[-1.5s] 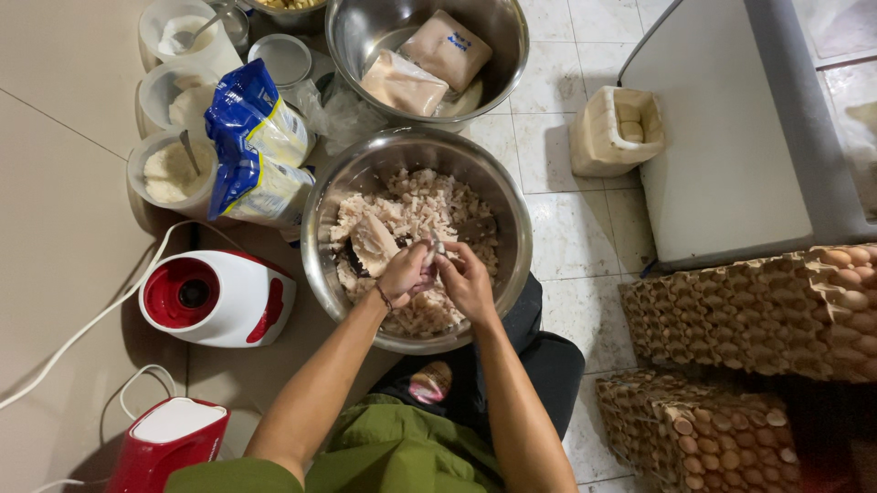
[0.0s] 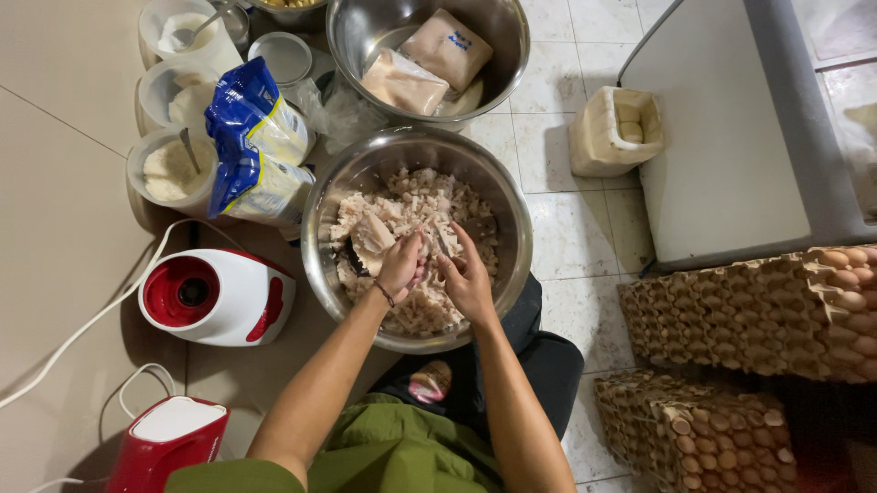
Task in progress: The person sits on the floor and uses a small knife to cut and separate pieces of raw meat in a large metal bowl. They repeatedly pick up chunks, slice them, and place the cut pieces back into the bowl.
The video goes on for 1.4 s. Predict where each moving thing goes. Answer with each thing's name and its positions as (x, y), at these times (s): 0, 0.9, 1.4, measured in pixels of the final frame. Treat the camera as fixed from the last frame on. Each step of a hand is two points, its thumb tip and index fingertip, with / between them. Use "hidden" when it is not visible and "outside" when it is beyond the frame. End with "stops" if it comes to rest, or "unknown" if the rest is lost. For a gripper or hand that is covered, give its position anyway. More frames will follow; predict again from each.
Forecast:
small chunk of raw meat: (447, 241) (439, 254) (429, 253)
right hand: (443, 256)/(452, 227) (427, 268)/(427, 237) (427, 267)/(431, 243)

